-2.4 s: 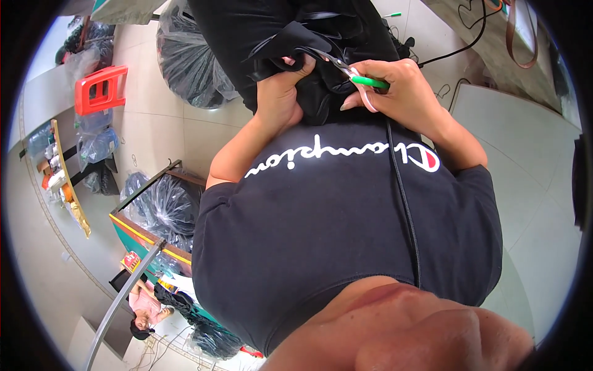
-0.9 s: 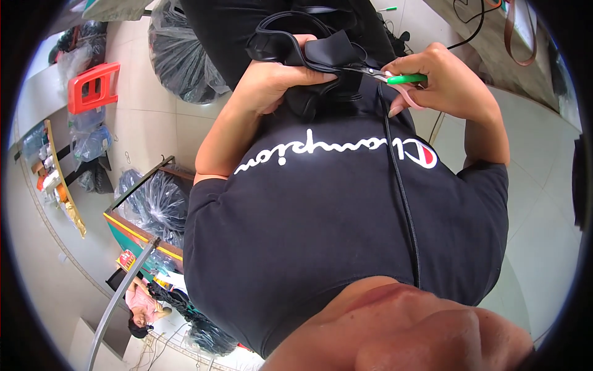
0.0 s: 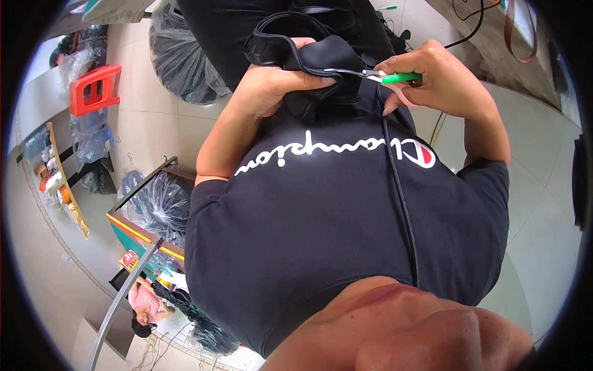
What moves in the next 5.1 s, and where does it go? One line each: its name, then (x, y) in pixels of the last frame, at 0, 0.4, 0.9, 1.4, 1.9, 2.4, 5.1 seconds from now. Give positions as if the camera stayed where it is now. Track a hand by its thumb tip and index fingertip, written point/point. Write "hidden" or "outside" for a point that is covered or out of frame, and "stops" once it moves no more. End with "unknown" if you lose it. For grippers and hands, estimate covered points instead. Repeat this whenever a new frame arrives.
black rubber mask piece: (298, 58) (299, 55) (291, 44) (289, 27) (304, 39) (304, 34) outside
pink-handled scissors: (380, 78) (410, 34) hidden hidden hidden hidden hidden
green-handled trimming tool: (397, 78) (420, 36) (402, 22) (377, 6) outside (343, 12) hidden
left hand: (328, 84)/(331, 50) (328, 81)/(324, 71) (214, 23)/(264, 3) (242, 31)/(276, 11) (269, 32)/(299, 21) (270, 28)/(299, 18) (201, 23)/outside
right hand: (402, 84)/(383, 76) (404, 41)/(395, 29) outside unknown

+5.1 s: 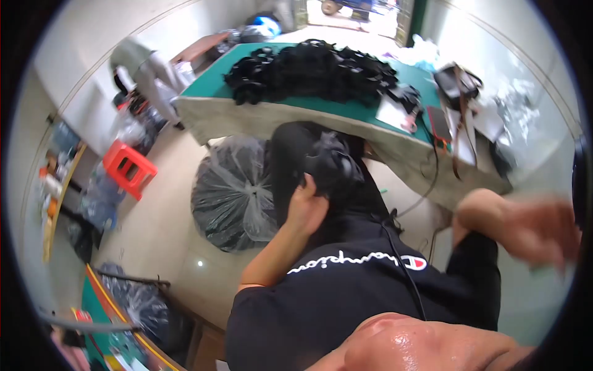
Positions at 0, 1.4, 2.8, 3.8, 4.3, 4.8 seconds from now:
black rubber mask piece: (332, 167) (332, 190) (350, 191) (342, 187) (361, 190) (337, 194)
green-handled trimming tool: hidden (449, 131) (391, 181) (380, 202) (455, 148) (398, 160)
left hand: (306, 172)/(321, 161) (291, 186)/(305, 174) (347, 200)/(346, 184) (350, 200)/(347, 187) (324, 212)/(334, 174) (317, 208)/(341, 161)
right hand: (550, 283)/(563, 266) (442, 120)/(442, 118) (374, 187)/(372, 186) (364, 195)/(367, 187) (447, 136)/(444, 135) (382, 165)/(378, 166)

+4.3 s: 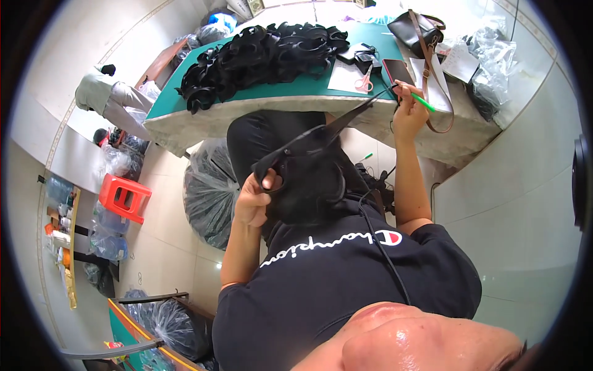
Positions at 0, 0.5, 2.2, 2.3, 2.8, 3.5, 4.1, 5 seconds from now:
black rubber mask piece: (306, 172) (278, 182) (289, 176) (292, 183) (289, 173) (285, 176) (287, 171) (290, 171)
green-handled trimming tool: (419, 99) (351, 127) (343, 160) (344, 166) (350, 121) (343, 168) (351, 174) (347, 160)
left hand: (269, 203)/(274, 161) (260, 200)/(275, 147) (299, 185)/(302, 168) (292, 183)/(299, 171) (293, 183)/(288, 146) (292, 170)/(283, 155) (299, 174)/(282, 152) (305, 179)/(298, 165)
right hand: (406, 88)/(403, 87) (333, 137)/(330, 139) (317, 172)/(335, 162) (316, 179)/(336, 166) (331, 126)/(338, 116) (312, 170)/(331, 161) (323, 173)/(339, 165) (315, 165)/(336, 154)

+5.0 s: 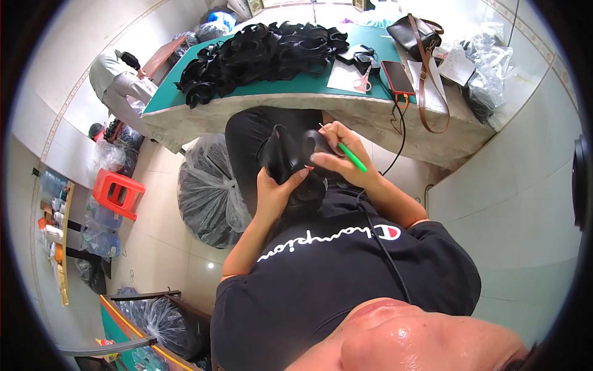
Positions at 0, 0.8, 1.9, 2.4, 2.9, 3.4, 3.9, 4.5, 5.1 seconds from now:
black rubber mask piece: (292, 162) (291, 164) (288, 165) (283, 164) (279, 166) (276, 168) stops
pink-handled scissors: (363, 82) (363, 82) hidden hidden hidden (313, 152) (303, 158) stops
green-handled trimming tool: (348, 153) (346, 146) (375, 95) (354, 81) (363, 77) (348, 156) (327, 179) (323, 179) (322, 178)
left hand: (306, 171)/(299, 157) (305, 171)/(297, 153) (302, 170)/(286, 144) (293, 165)/(289, 158) (278, 160)/(279, 152) (277, 156)/(278, 148) (265, 158)/(252, 139) (268, 159)/(255, 141) (274, 160)/(271, 147)
right hand: (317, 157)/(338, 147) (314, 153)/(334, 140) (353, 86)/(347, 91) (362, 77)/(368, 73) (367, 84)/(374, 79) (323, 167)/(312, 155) (314, 171)/(313, 163) (317, 173)/(307, 159) (315, 170)/(306, 153)

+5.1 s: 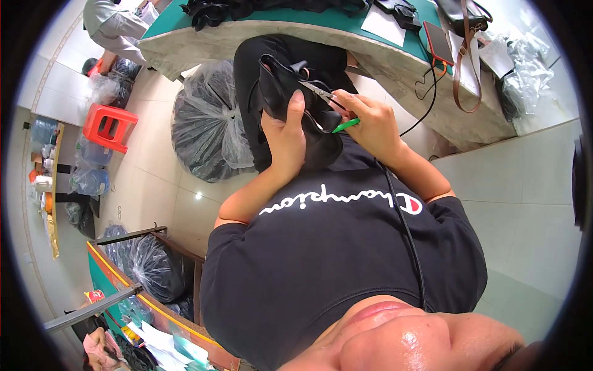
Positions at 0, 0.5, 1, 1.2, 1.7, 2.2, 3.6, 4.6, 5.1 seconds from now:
black rubber mask piece: (296, 107) (302, 102) (314, 113) (309, 102) (307, 85) (306, 85) (275, 84) (300, 75) (295, 87)
pink-handled scissors: (332, 99) (365, 67) (395, 46) (404, 41) stops
green-handled trimming tool: (347, 124) (377, 95) (394, 25) (392, 62) (370, 91) (359, 104) (453, 63) (430, 37) (425, 50)
left hand: (298, 93)/(295, 78) (306, 95)/(305, 76) (285, 88)/(297, 77) (278, 96)/(290, 71) (295, 95)/(310, 83) (293, 95)/(306, 80) (243, 87)/(247, 72) (257, 87)/(259, 73) (266, 85)/(273, 72)
right hand: (341, 113)/(336, 92) (367, 79)/(369, 72) (392, 30)/(398, 30) (393, 48)/(383, 69) (342, 97)/(337, 94) (331, 100)/(330, 94) (442, 62)/(442, 64) (408, 22)/(402, 19) (407, 55)/(408, 54)

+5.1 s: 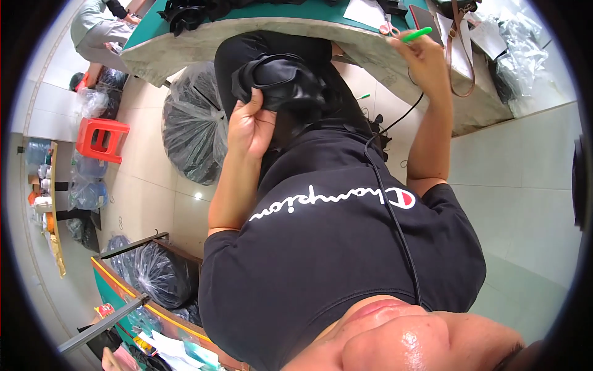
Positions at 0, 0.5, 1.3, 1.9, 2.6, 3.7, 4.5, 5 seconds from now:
black rubber mask piece: (278, 85) (273, 84) (254, 105) (261, 105) (283, 79) (282, 97) (275, 98) (263, 73)
green-handled trimming tool: (412, 36) (331, 76) (453, 33) (320, 86) (344, 53) (336, 94) (384, 55) (329, 55)
left hand: (248, 87)/(254, 73) (267, 97)/(265, 82) (212, 110)/(202, 88) (224, 97)/(240, 81) (239, 97)/(279, 66) (278, 93)/(291, 98) (245, 110)/(275, 97) (214, 88)/(231, 79)
right hand: (394, 42)/(395, 41) (298, 86)/(296, 83) (426, 14)/(424, 11) (288, 83)/(309, 80) (307, 38)/(330, 49) (297, 95)/(324, 90) (376, 47)/(383, 47) (302, 48)/(318, 55)

